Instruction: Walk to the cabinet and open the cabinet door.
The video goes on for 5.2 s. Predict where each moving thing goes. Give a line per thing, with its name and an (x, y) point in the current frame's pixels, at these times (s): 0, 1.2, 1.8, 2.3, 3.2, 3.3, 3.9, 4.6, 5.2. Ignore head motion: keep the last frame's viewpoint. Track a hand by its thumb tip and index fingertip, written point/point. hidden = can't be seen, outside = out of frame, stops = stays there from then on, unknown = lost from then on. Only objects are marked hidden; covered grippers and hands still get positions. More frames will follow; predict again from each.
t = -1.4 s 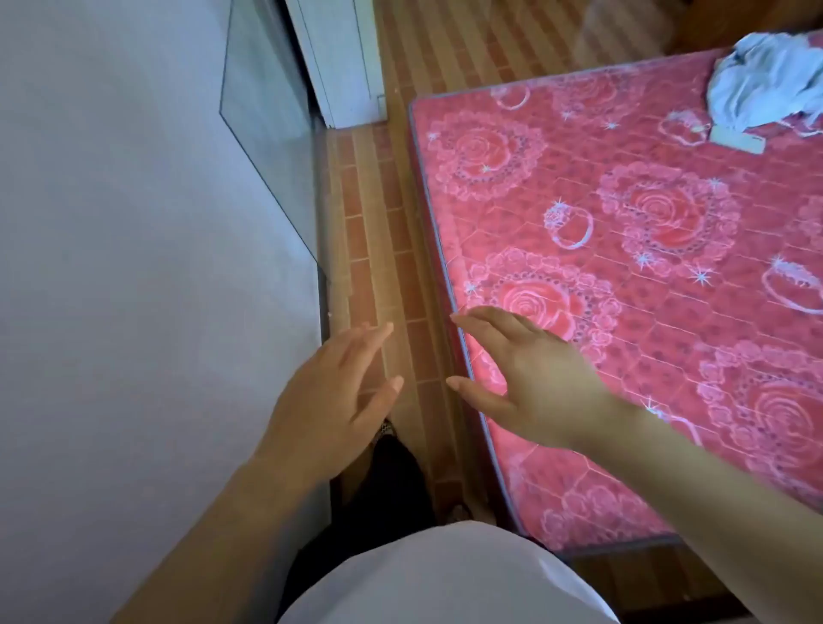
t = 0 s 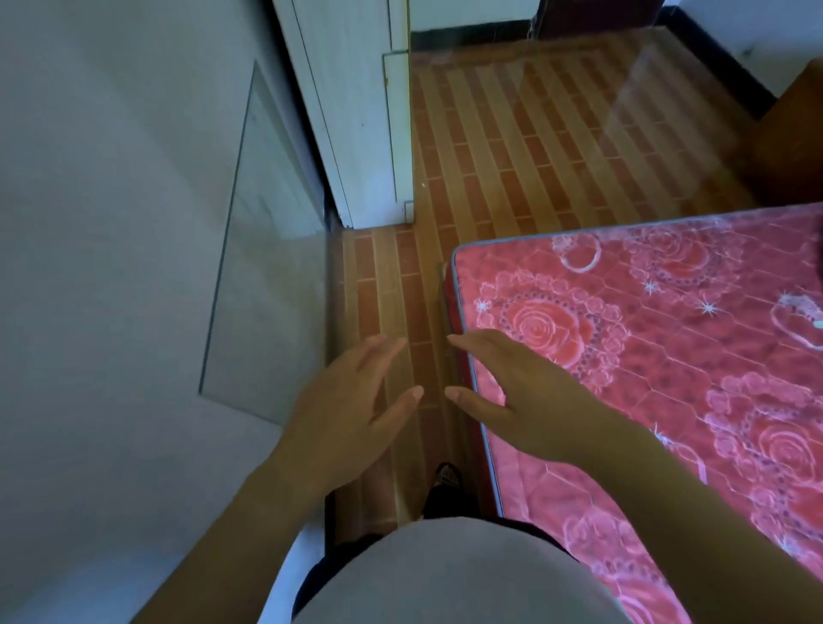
left hand: (422, 390)/(406, 333) (387, 11)/(391, 16) outside outside outside outside outside outside outside
right hand: (448, 388)/(445, 332) (405, 34)/(409, 28) outside outside outside outside outside outside outside

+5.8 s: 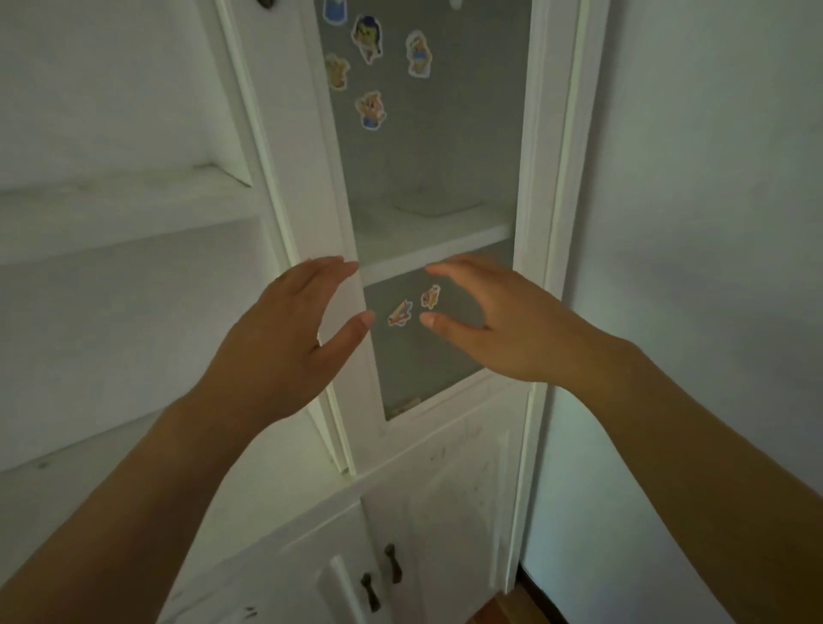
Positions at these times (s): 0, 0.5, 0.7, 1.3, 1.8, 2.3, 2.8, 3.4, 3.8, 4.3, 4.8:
white cabinet door with glass pane and brass handle: (431, 167) (431, 167) (431, 167) (431, 167) (431, 167) outside outside outside outside outside outside
left hand: (371, 312)/(358, 255) (291, 172)/(286, 105) (236, 86)/(226, 5) outside outside outside outside outside outside outside outside
right hand: (420, 311)/(419, 261) (346, 150)/(346, 93) (314, 71)/(315, 13) outside outside outside outside outside outside outside outside

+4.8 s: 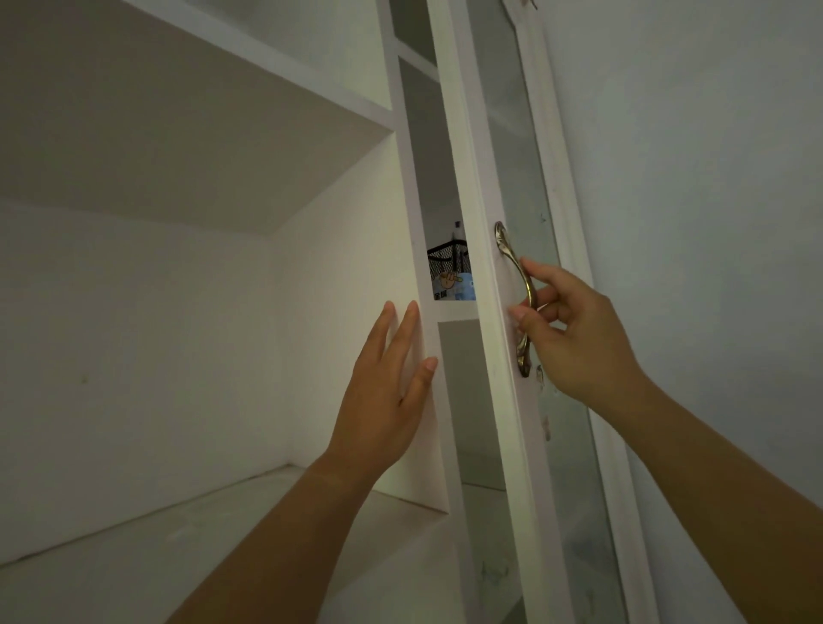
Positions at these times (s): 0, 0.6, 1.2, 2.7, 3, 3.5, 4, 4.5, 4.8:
white cabinet door with glass pane and brass handle: (530, 306) (537, 302) (601, 277) (730, 286) (736, 293) (725, 295) (708, 294) (701, 295) (701, 294)
left hand: (436, 356)/(415, 301) (462, 352)/(451, 288) (603, 275)/(585, 218) outside outside outside outside outside outside
right hand: (510, 302)/(515, 252) (525, 301)/(533, 250) (665, 283)/(661, 227) outside outside outside outside outside outside

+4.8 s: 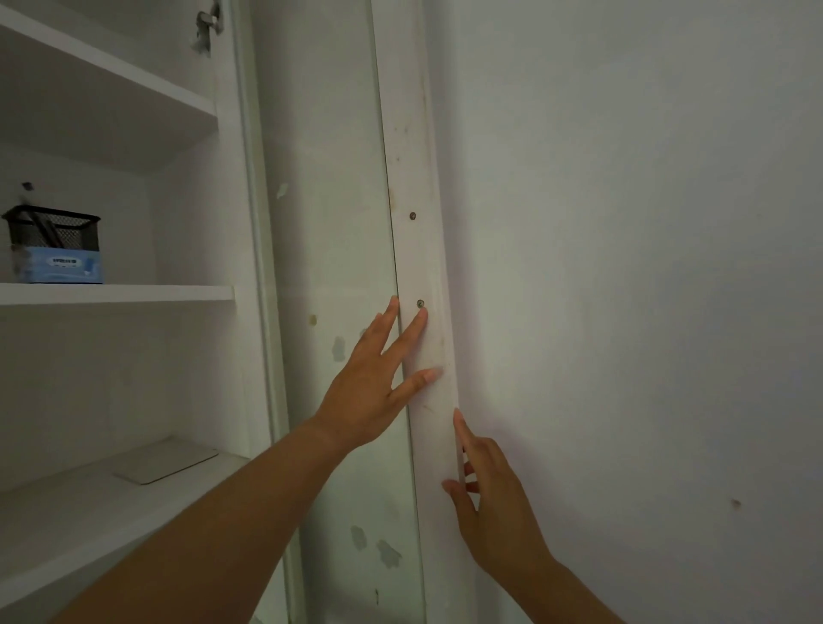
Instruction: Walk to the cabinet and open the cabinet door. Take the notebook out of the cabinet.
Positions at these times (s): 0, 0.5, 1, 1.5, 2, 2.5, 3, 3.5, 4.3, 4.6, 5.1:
white cabinet door with glass pane and brass handle: (350, 289) (236, 113) stops
left hand: (437, 370)/(421, 307) (334, 381)/(340, 328) (83, 328)/(104, 285) outside/(5, 254) outside outside outside outside outside outside outside
right hand: (441, 469)/(458, 413) (361, 418)/(372, 364) (137, 352)/(155, 299) (31, 282)/(47, 240) (8, 242)/(24, 205) outside outside outside outside outside (37, 184)/(68, 132)

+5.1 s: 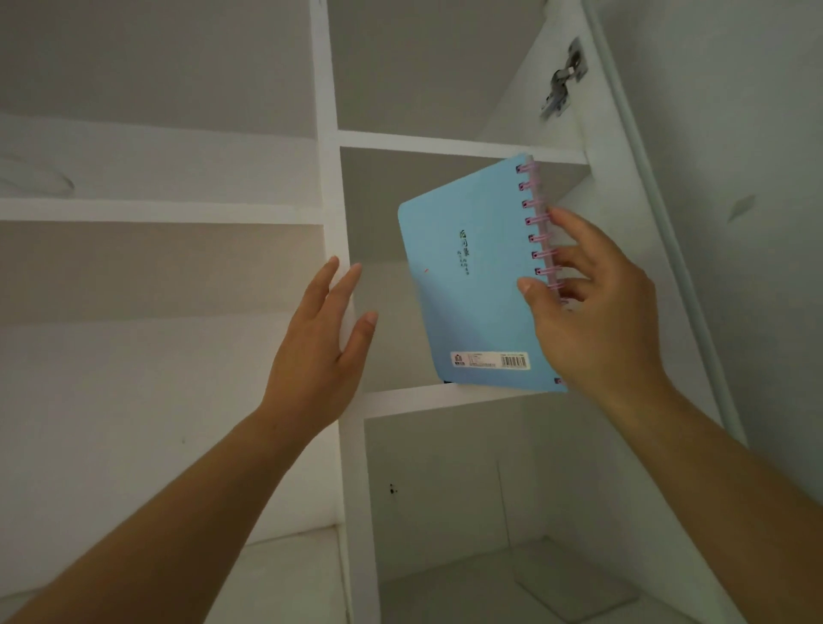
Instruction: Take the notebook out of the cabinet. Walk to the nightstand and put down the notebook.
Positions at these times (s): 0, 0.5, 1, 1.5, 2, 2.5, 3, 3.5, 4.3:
blue spiral notebook with illustrated cover: (482, 277) (522, 476) outside hidden hidden hidden hidden hidden hidden
left hand: (372, 310)/(358, 259) (404, 493)/(393, 407) outside unknown
right hand: (516, 272)/(545, 203) (580, 466)/(620, 374) outside outside unknown

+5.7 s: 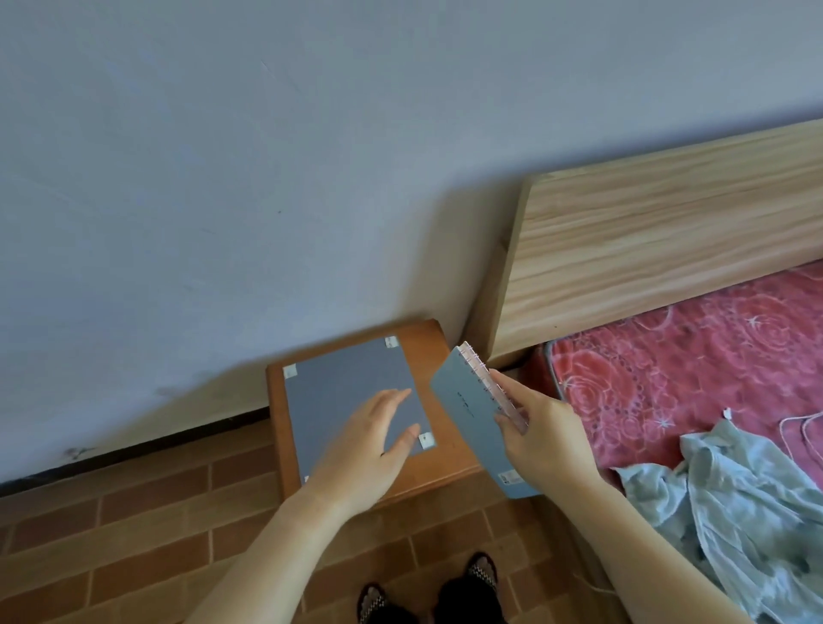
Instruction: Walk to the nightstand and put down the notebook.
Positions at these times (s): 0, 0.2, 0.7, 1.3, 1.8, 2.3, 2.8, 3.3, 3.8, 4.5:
blue spiral notebook with illustrated cover: (482, 418) (472, 391) (451, 376) (430, 407) (430, 417) (415, 418) (403, 415) (395, 400) (393, 389) (410, 385)
left hand: (420, 422)/(413, 379) (422, 396)/(412, 362) (410, 391)/(407, 367) (403, 404)/(400, 380) (381, 430)/(374, 406) (407, 426)/(403, 401) (400, 432)/(400, 409) (392, 430)/(392, 407) (389, 416)/(389, 395) (403, 418)/(388, 384)
right hand: (497, 419)/(488, 364) (484, 390)/(474, 347) (467, 379)/(451, 351) (420, 402)/(429, 376) (402, 421)/(405, 396) (410, 422)/(412, 398) (410, 442)/(407, 407) (409, 425)/(401, 406) (406, 412)/(398, 396) (423, 406)/(416, 390)

